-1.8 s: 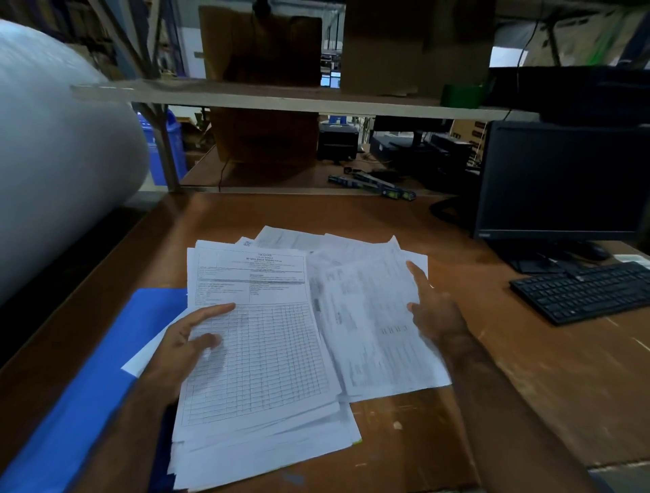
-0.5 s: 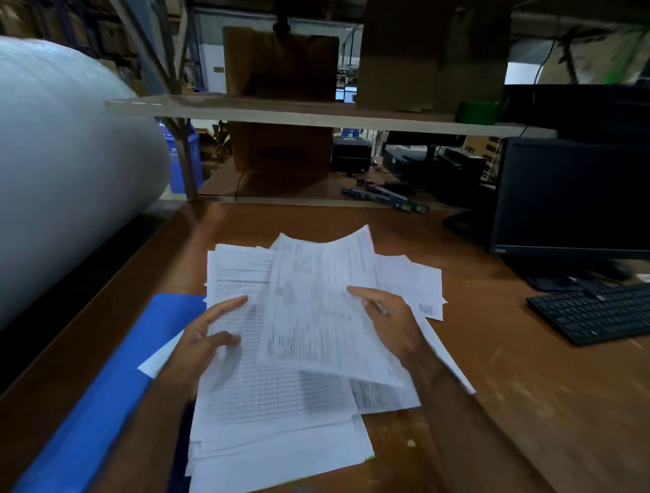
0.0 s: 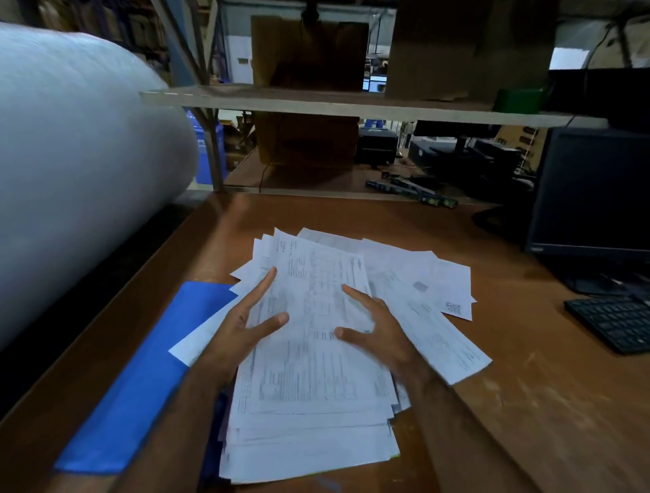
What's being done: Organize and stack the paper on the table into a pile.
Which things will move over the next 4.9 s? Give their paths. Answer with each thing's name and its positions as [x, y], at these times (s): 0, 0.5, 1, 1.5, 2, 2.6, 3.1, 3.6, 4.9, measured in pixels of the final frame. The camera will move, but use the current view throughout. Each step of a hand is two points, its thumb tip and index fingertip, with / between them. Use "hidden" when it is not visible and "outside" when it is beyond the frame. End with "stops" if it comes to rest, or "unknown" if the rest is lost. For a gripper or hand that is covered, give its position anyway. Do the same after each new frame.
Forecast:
stack of white papers: [310, 351] [293, 342] [288, 340] [267, 336] [276, 342] [277, 344] [278, 354] [279, 354] [236, 327]
printed landscape form sheet: [313, 320] [296, 317] [292, 315] [271, 315] [278, 318] [279, 319] [279, 322] [272, 322] hidden
printed landscape invoice sheet: [432, 330] [402, 336] [432, 337] [379, 362] [386, 362] [406, 353] [387, 357] [377, 319] [243, 302]
white sheet with long barcode: hidden hidden hidden hidden hidden hidden hidden [456, 297] [404, 325]
left hand: [290, 309]/[278, 270] [262, 330]/[273, 301] [254, 330]/[264, 299] [242, 329]/[255, 299] [249, 330]/[263, 303] [248, 333]/[262, 306] [253, 333]/[267, 306] [255, 330]/[268, 299] [204, 320]/[210, 289]
right hand: [334, 329]/[347, 286] [404, 324]/[425, 295] [449, 294]/[444, 271] [351, 325]/[364, 283] [366, 335]/[374, 302] [399, 340]/[409, 288] [411, 322]/[396, 300] [408, 302]/[398, 279] [409, 340]/[419, 330]

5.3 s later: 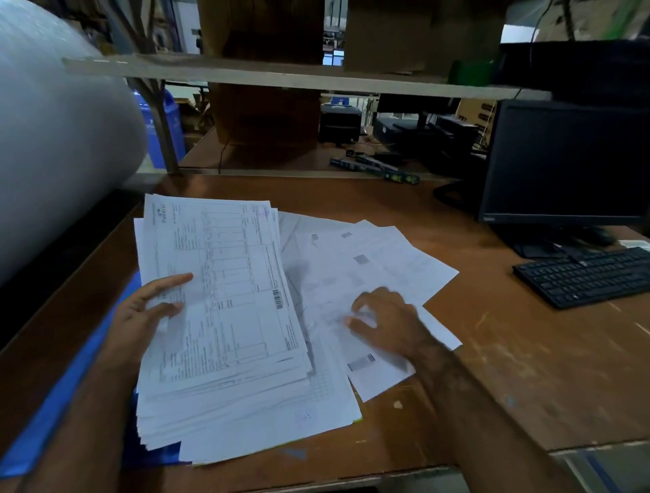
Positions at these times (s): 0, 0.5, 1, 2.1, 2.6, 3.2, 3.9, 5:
stack of white papers: [221, 315] [242, 320] [266, 327] [260, 330] [258, 333] [228, 315] [224, 323] [268, 327]
printed landscape invoice sheet: [218, 290] [244, 300] [220, 303] hidden hidden hidden hidden hidden
white sheet with long barcode: [371, 320] [379, 310] [303, 305] [258, 315] [258, 319] [229, 303] [224, 309] [212, 326]
white sheet with QR code: [421, 272] [421, 272] [421, 272] [399, 321] [384, 308] [366, 303] [349, 300] [302, 300]
left hand: [182, 309]/[191, 279] [206, 313]/[216, 285] [229, 307]/[235, 265] [224, 314]/[230, 287] [226, 316]/[233, 288] [198, 306]/[202, 277] [197, 311]/[200, 279] [230, 301]/[225, 254]
right hand: [346, 316]/[357, 311] [389, 291]/[380, 272] [324, 294]/[328, 264] [348, 323]/[364, 315] [393, 303]/[422, 269] [365, 327]/[336, 312] [346, 309]/[344, 298] [327, 302]/[330, 265]

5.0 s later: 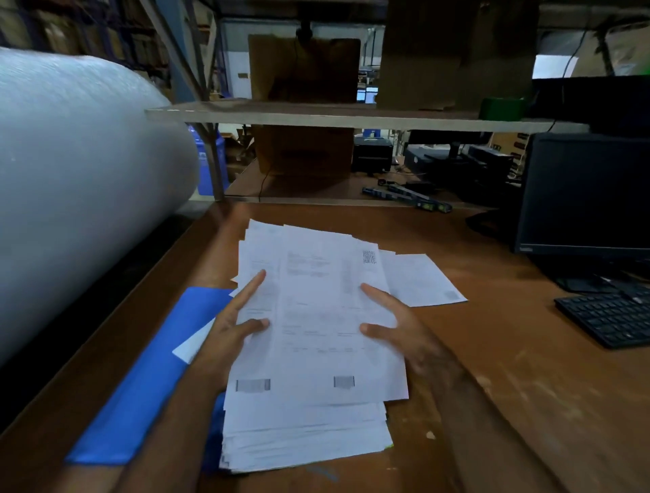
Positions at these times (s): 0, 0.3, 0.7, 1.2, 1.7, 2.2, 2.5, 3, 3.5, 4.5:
stack of white papers: [303, 346] [305, 357] [188, 311] [215, 328] [227, 330] [245, 327] [252, 330] [261, 346] [268, 340] [274, 356]
white sheet with QR code: [335, 320] [306, 342] [186, 294] [211, 308] [228, 307] [250, 305] [257, 312] [262, 329] [266, 323] hidden
white sheet with long barcode: [421, 280] [421, 280] [421, 280] [421, 280] [421, 280] [421, 280] [383, 320] [386, 327] [400, 263] [274, 331]
creased invoice sheet: hidden hidden [324, 319] [394, 336] [398, 323] [388, 335] [398, 361] stops
left hand: [269, 318]/[267, 275] [289, 312]/[280, 271] [157, 309]/[155, 265] [183, 321]/[182, 283] [202, 315]/[198, 278] [219, 309]/[222, 276] [225, 314]/[232, 282] [232, 331]/[239, 294] [239, 324]/[244, 288] [246, 334]/[253, 298]
right hand: [358, 325]/[361, 290] [334, 334]/[336, 299] [280, 348]/[288, 316] [333, 361]/[355, 334] [342, 348]/[364, 324] [386, 313]/[403, 299] [369, 335]/[383, 343] [398, 328]/[400, 298] [427, 227]/[424, 205] [358, 305]/[374, 287]

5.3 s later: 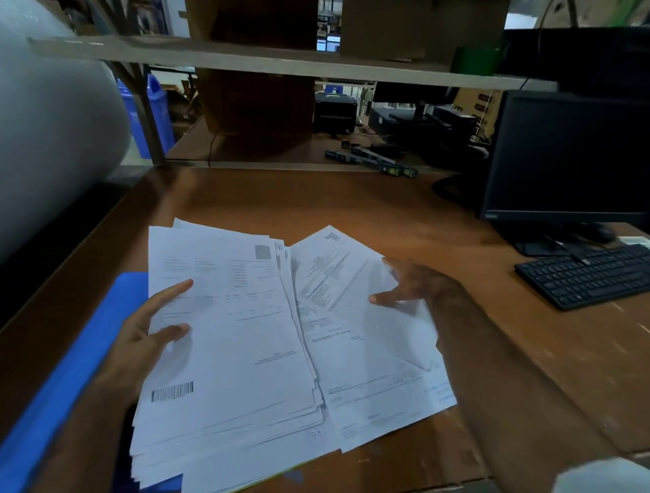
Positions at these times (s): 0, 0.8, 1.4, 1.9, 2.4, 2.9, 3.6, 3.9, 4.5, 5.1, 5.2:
stack of white papers: [225, 346] [191, 334] [259, 354] [241, 346] [221, 350] [225, 349] [225, 344] [238, 351] [247, 344] [225, 340] [226, 340]
white sheet with long barcode: [225, 325] [182, 320] [176, 368] hidden hidden hidden hidden hidden hidden hidden hidden
stamped table sheet: [371, 295] [344, 269] [280, 296] [237, 321] [219, 330] [220, 319] [215, 314] [214, 316] hidden hidden hidden
creased invoice sheet: [371, 376] [371, 376] [371, 376] [355, 372] [367, 344] [363, 283] [339, 322] [328, 318] [238, 343] [216, 330] [220, 331]
white sheet with QR code: hidden hidden [384, 281] [384, 281] [384, 281] [384, 281] [384, 281] [384, 281] [384, 281] [349, 332] [353, 331]
left hand: [189, 325]/[194, 287] [151, 319]/[150, 271] [215, 311]/[206, 257] [201, 330]/[201, 282] [181, 336]/[178, 289] [195, 328]/[191, 281] [197, 322]/[197, 276] [212, 319]/[206, 268] [208, 323]/[214, 279] [188, 330]/[191, 289] [189, 329]/[191, 291]
right hand: [365, 301]/[384, 261] [380, 267]/[385, 227] [308, 303]/[311, 268] [311, 304]/[324, 273] [374, 313]/[384, 279] [397, 264]/[390, 219] [355, 292]/[356, 256] [340, 283]/[342, 250] [285, 299]/[298, 263] [361, 306]/[380, 294] [365, 312]/[387, 286]

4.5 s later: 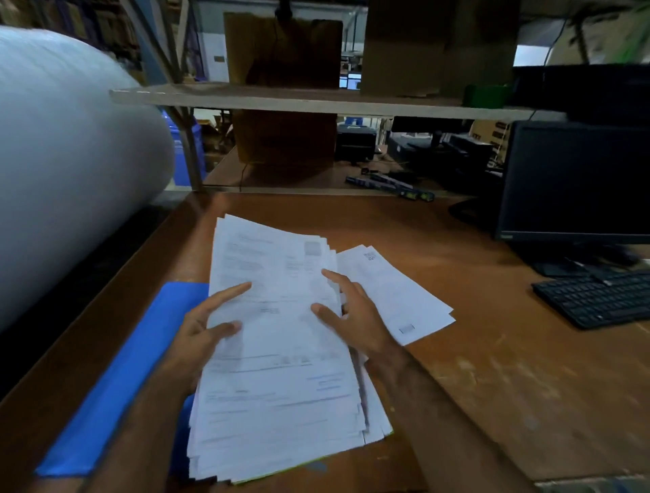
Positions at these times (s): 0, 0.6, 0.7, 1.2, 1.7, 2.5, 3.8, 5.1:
stack of white papers: [276, 346] [256, 342] [257, 342] [262, 345] [262, 346] [264, 341] [285, 353] [277, 348]
creased invoice sheet: [279, 325] [257, 321] [259, 322] [266, 326] [267, 325] [268, 322] hidden hidden
white sheet with QR code: [391, 295] [368, 340] [372, 340] [379, 343] [377, 339] [391, 324] [283, 333] [283, 329]
printed table sheet: hidden hidden hidden hidden hidden hidden [418, 317] [391, 299]
left hand: [244, 324]/[250, 286] [225, 331]/[229, 295] [225, 330]/[229, 297] [231, 330]/[236, 297] [231, 330]/[238, 298] [236, 327]/[241, 293] [261, 313]/[253, 277] [247, 331]/[254, 303]
right hand: [310, 306]/[322, 275] [380, 317]/[398, 307] [384, 323]/[405, 300] [404, 317]/[421, 304] [412, 315]/[417, 318] [408, 281]/[403, 264] [299, 357]/[301, 293] [399, 314]/[418, 260]

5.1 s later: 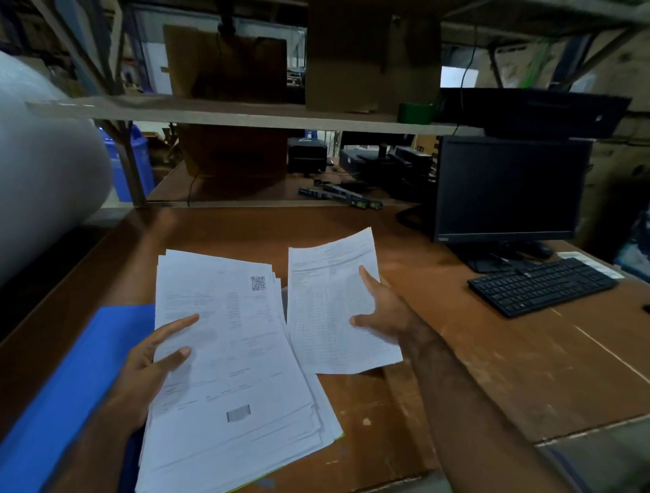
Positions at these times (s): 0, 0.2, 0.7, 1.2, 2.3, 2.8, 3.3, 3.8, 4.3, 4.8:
stack of white papers: [225, 366] [228, 366] [224, 378] [241, 350] [104, 253] [143, 287] [111, 296] [176, 306] [156, 236] [226, 349]
white sheet with QR code: [229, 346] [228, 346] [200, 342] hidden hidden hidden hidden hidden hidden hidden
printed table sheet: [337, 305] [343, 282] [286, 332] [254, 305] [105, 257] [144, 289] [112, 296] [178, 307] [154, 239] [227, 351]
stamped table sheet: hidden hidden hidden hidden hidden [375, 376] [394, 369] [394, 369] [395, 357] [361, 374]
face-down white sheet: hidden hidden hidden [341, 318] [341, 318] [373, 320] [394, 315] [394, 315] [374, 297] [383, 292]
printed papers with green backing sheet: [325, 422] [325, 422] [325, 422] [325, 422] [231, 411] [255, 396] [280, 349] [304, 334] [304, 289] [304, 289]
left hand: [192, 352]/[198, 322] [192, 350]/[198, 321] [191, 348]/[195, 317] [202, 294]/[198, 260] [82, 300]/[91, 266] [112, 319]/[111, 283] [90, 329]/[83, 292] [144, 335]/[150, 300] [142, 290]/[131, 259] [195, 354]/[215, 326]
right hand: [347, 320]/[364, 266] [334, 281]/[352, 228] [298, 341]/[311, 293] [273, 334]/[279, 283] [175, 404]/[190, 340] [266, 347]/[282, 316] [223, 373]/[235, 335] [283, 342]/[305, 317] [334, 325]/[341, 318] [357, 361]/[358, 321]

